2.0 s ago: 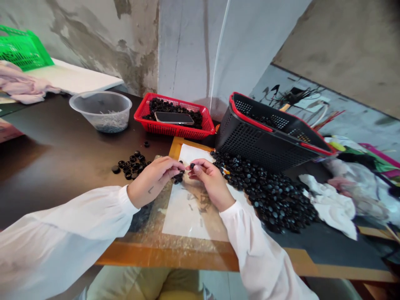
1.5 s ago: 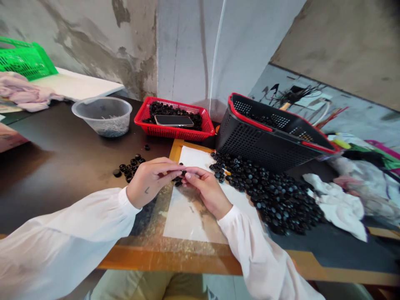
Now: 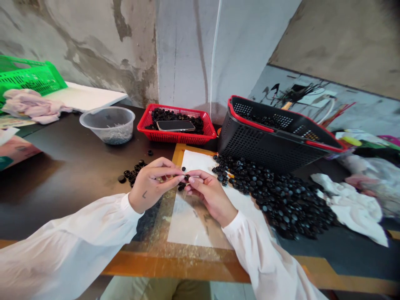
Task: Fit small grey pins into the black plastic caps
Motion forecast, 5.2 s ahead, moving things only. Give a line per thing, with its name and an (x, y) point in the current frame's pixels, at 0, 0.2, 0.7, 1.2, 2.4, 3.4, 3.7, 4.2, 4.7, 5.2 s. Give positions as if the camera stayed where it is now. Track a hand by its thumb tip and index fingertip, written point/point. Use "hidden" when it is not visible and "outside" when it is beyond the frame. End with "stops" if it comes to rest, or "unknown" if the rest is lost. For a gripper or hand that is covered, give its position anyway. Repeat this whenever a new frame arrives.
round black plastic cap: hidden hidden hidden (182, 174) (183, 179) (183, 180) (184, 181) (186, 181) (189, 185) hidden
left hand: (182, 176)/(184, 174) (181, 177)/(188, 174) (152, 154)/(149, 151) (184, 178)/(186, 170) (187, 186)/(182, 176) (186, 184)/(182, 177) (187, 187)/(183, 179) (186, 184)/(188, 177) (188, 193)/(190, 184) (176, 172)/(181, 170)
right hand: (187, 179)/(186, 175) (187, 179)/(187, 175) (192, 175)/(192, 171) (186, 179)/(188, 174) (185, 183)/(187, 177) (185, 181)/(189, 180) (186, 183)/(192, 184) (188, 181)/(181, 174) (187, 184)/(183, 178) (228, 165)/(222, 156)

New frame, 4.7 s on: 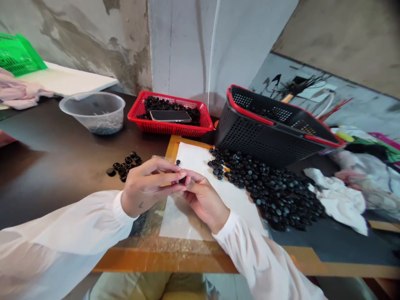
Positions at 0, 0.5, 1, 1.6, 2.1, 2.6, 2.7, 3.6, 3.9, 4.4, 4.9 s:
small black plastic insert: hidden hidden hidden (177, 173) (178, 174) (176, 173) (182, 174) (179, 173) (181, 180) (190, 169) (182, 171)
left hand: (182, 188)/(184, 178) (170, 166)/(175, 164) (175, 186)/(178, 181) (176, 177)/(179, 167) (181, 179)/(181, 172) (182, 179)/(182, 174) (182, 176)/(183, 170) (179, 177)/(179, 169) (182, 185)/(183, 176) (140, 150)/(139, 150) (163, 165)/(161, 157)
right hand: (181, 178)/(177, 172) (224, 158)/(218, 149) (182, 184)/(178, 183) (186, 176)/(179, 172) (182, 175)/(180, 174) (182, 175)/(177, 175) (187, 170)/(182, 165) (198, 174)/(198, 172) (182, 182)/(178, 170) (191, 169)/(193, 165) (182, 172)/(184, 168)

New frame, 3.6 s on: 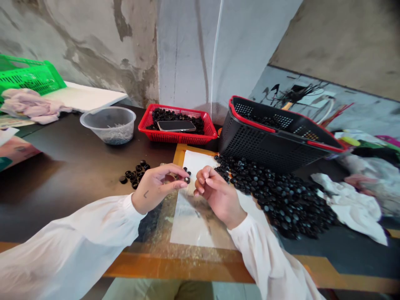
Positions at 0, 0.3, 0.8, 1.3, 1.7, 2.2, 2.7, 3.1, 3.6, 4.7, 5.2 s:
small black plastic insert: (188, 180) (190, 186) (198, 176) (190, 178) (188, 180) (187, 182) hidden hidden hidden hidden hidden
round black plastic cap: hidden hidden hidden (170, 168) (182, 181) (183, 183) (184, 181) (184, 183) stops
left hand: (188, 183)/(187, 176) (192, 191)/(192, 182) (150, 158)/(148, 158) (172, 172)/(169, 164) (184, 186)/(183, 176) (186, 187)/(183, 178) (188, 187)/(182, 179) (188, 188)/(183, 180) (188, 189)/(186, 181) (190, 193)/(195, 178) (186, 188)/(191, 180)
right hand: (206, 180)/(206, 179) (191, 188)/(187, 176) (200, 175)/(200, 172) (191, 179)/(192, 174) (187, 184)/(189, 178) (185, 186)/(187, 180) (186, 186)/(190, 182) (186, 187)/(189, 184) (186, 188)/(190, 175) (187, 188)/(184, 181) (189, 184)/(189, 195)

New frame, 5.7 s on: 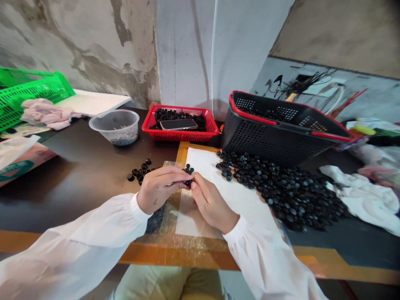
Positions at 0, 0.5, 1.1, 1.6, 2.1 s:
left hand: (188, 183)/(193, 179) (189, 183)/(185, 190) (183, 188)/(187, 184) (190, 196)/(191, 165) (191, 199)/(199, 167)
right hand: (192, 182)/(192, 192) (192, 187)/(188, 190) (186, 193)/(187, 190) (188, 189)/(189, 187) (188, 188)/(190, 189)

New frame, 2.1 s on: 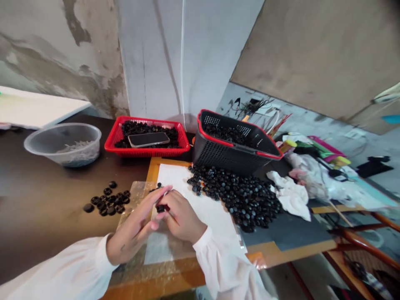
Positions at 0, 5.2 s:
round black plastic cap: (161, 208) (226, 186)
left hand: (158, 228)/(168, 191) (159, 130)/(156, 127)
right hand: (157, 213)/(160, 213) (221, 181)/(220, 178)

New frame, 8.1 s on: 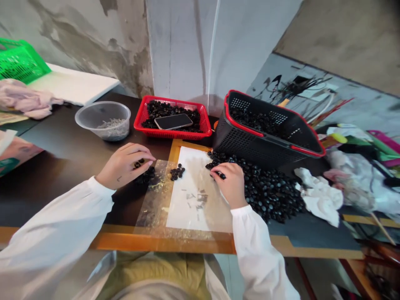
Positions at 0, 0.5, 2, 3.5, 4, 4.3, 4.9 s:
left hand: (151, 162)/(154, 160) (150, 170)/(155, 163) (175, 179)/(173, 173) (181, 177)/(181, 162) (181, 172)/(180, 162) (177, 169)/(179, 163) (157, 171)/(153, 166)
right hand: (212, 170)/(211, 171) (209, 166)/(206, 162) (185, 176)/(182, 178) (185, 173)/(183, 173) (183, 174)/(182, 167) (184, 175)/(183, 169) (182, 175)/(184, 171)

